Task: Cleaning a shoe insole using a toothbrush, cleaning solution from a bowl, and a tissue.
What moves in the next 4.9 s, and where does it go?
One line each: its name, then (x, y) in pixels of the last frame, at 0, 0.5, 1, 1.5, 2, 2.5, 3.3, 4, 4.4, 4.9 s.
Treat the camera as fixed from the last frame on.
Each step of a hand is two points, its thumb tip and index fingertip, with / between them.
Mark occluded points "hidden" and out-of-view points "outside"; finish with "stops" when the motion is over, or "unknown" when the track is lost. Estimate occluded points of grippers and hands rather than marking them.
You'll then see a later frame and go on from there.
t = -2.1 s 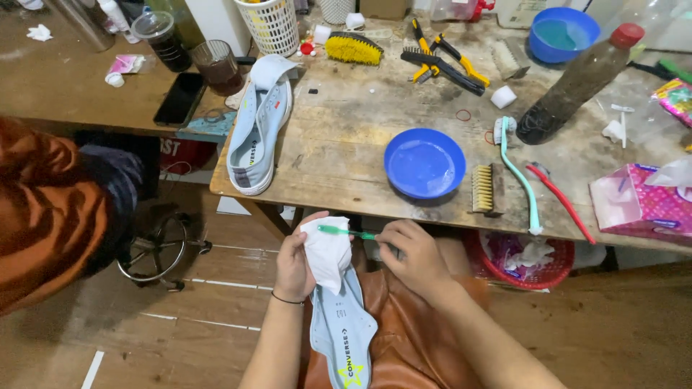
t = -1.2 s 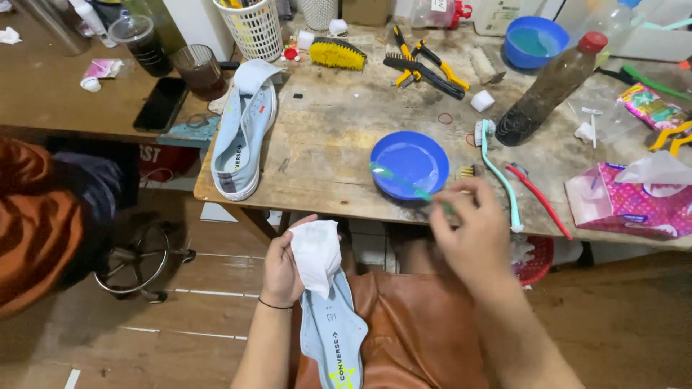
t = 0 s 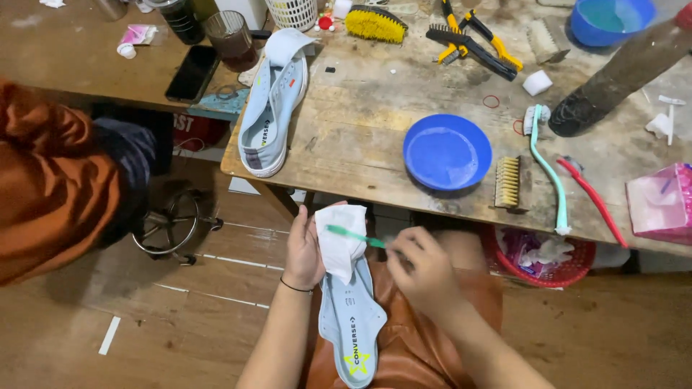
green toothbrush: (368, 240) (362, 238) (361, 240) (472, 159) (479, 157) (380, 232) (374, 241) (461, 161) (465, 155) (492, 147)
left hand: (307, 208)/(347, 199) (287, 205)/(349, 206) (281, 205)/(348, 206) (333, 212)/(349, 215) (329, 213)/(349, 216) (329, 210)/(348, 213) (322, 217)/(339, 214) (319, 215)/(337, 211) (318, 211)/(342, 209) (319, 210)/(348, 210)
right hand: (398, 250)/(392, 247) (383, 247)/(379, 251) (384, 250)/(381, 252) (496, 169)/(497, 169) (501, 166)/(501, 164) (408, 239)/(403, 237) (396, 253)/(393, 255) (483, 179)/(484, 177) (485, 165)/(489, 163) (516, 172)/(512, 164)

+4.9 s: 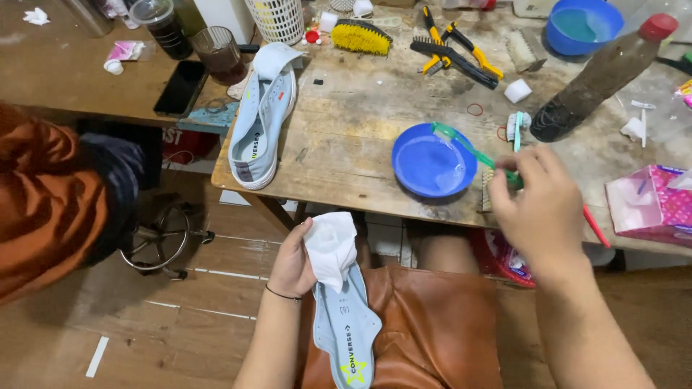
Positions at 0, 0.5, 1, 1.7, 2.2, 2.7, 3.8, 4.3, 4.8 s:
green toothbrush: (477, 153) (370, 229) (366, 227) (462, 161) (459, 169) (391, 223) (338, 256) (430, 203) (451, 173)
left hand: (311, 220)/(339, 219) (300, 217)/(332, 215) (287, 214)/(336, 216) (281, 224)/(329, 224) (278, 229)/(323, 223) (255, 240)/(316, 221) (253, 243)/(324, 227) (293, 227)/(323, 223) (309, 223)/(330, 218)
right hand: (501, 177)/(497, 170) (392, 240)/(388, 239) (387, 240)/(384, 240) (484, 176)/(483, 173) (480, 176)/(482, 176) (413, 237)/(409, 232) (363, 265)/(358, 263) (458, 221)/(452, 219) (470, 175)/(474, 171)

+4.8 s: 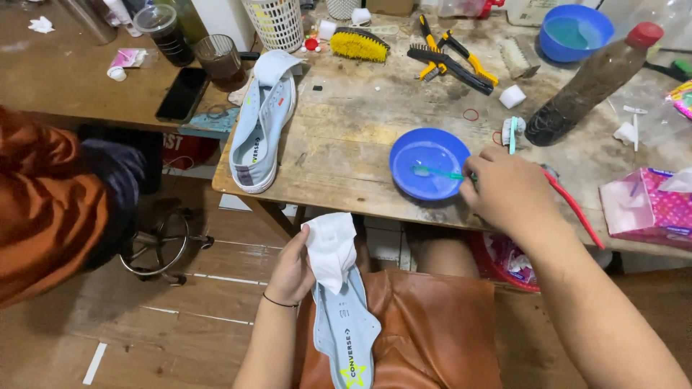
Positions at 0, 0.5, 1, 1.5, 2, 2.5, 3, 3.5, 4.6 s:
green toothbrush: (450, 175) (475, 154) (348, 253) (352, 255) (355, 257) (346, 277) (352, 258) (365, 252) (462, 157)
left hand: (309, 225)/(330, 221) (302, 218)/(330, 215) (281, 217)/(332, 214) (274, 218)/(332, 216) (266, 217)/(319, 212) (268, 226)/(319, 214) (267, 223)/(321, 210) (263, 222)/(320, 211) (286, 220)/(329, 213)
right hand: (468, 177)/(472, 173) (495, 167)/(495, 165) (370, 255)/(366, 256) (374, 257)/(374, 260) (377, 263)/(373, 263) (369, 279)/(368, 275) (373, 259)/(372, 260) (391, 255)/(388, 256) (485, 174)/(482, 169)

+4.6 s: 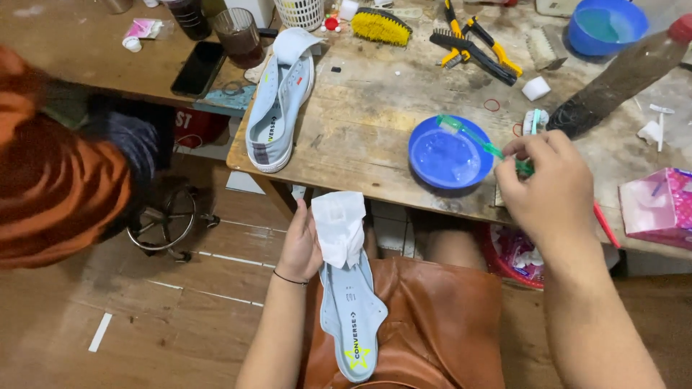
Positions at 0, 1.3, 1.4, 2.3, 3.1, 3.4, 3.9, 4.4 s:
green toothbrush: (486, 145) (360, 242) (381, 222) (489, 154) (364, 244) (358, 238) (354, 235) (363, 247)
left hand: (301, 200)/(343, 196) (320, 210)/(332, 203) (321, 210)/(334, 203) (320, 213)/(345, 206) (321, 213)/(330, 203) (325, 210)/(339, 202) (303, 197)/(346, 200) (320, 207)/(334, 204)
right hand: (508, 164)/(505, 158) (384, 241)/(385, 242) (409, 230)/(409, 227) (511, 165)/(508, 158) (389, 244)/(389, 249) (381, 238)/(383, 240) (376, 234)/(377, 238) (387, 241)/(387, 244)

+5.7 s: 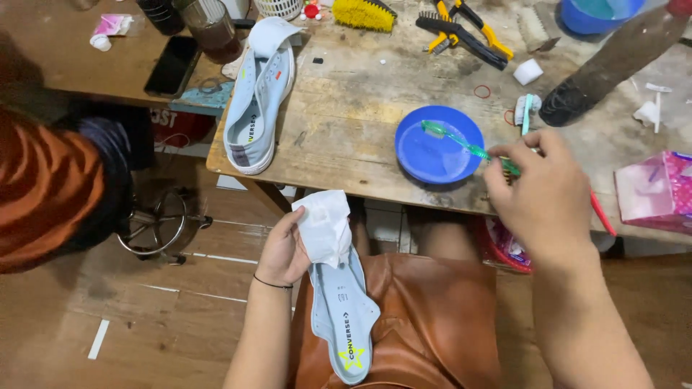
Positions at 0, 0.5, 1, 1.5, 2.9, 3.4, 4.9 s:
green toothbrush: (470, 147) (480, 139) (404, 208) (358, 246) (352, 252) (397, 217) (355, 231)
left hand: (303, 209)/(331, 201) (302, 209)/(327, 201) (303, 205)/(326, 200) (306, 204)/(321, 199) (307, 215)/(322, 207) (290, 209)/(318, 196) (291, 198)/(317, 194)
right hand: (496, 165)/(492, 153) (502, 154)/(497, 146) (435, 217)/(427, 209) (385, 245)/(383, 245) (374, 249)/(376, 263) (429, 234)/(426, 221) (379, 243)/(372, 241)

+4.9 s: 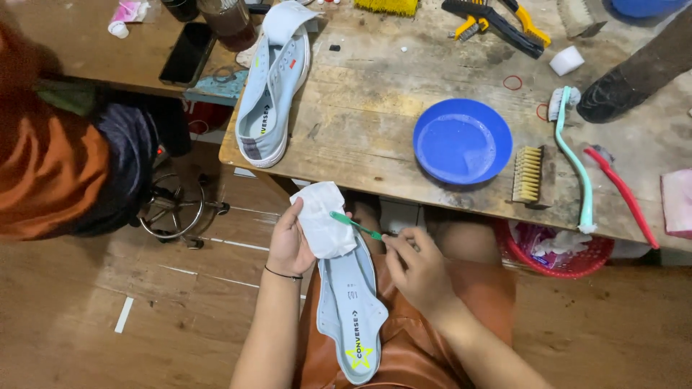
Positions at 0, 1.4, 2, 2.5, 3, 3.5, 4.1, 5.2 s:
green toothbrush: (369, 231) (439, 187) (503, 133) (486, 160) (375, 242) (373, 242) (376, 244) (368, 242)
right hand: (392, 245)/(386, 242) (465, 214)/(460, 203) (521, 154)/(522, 146) (515, 183)/(504, 169) (394, 249)/(388, 245) (395, 247)/(389, 247) (400, 245)/(394, 245) (390, 240)/(388, 240)

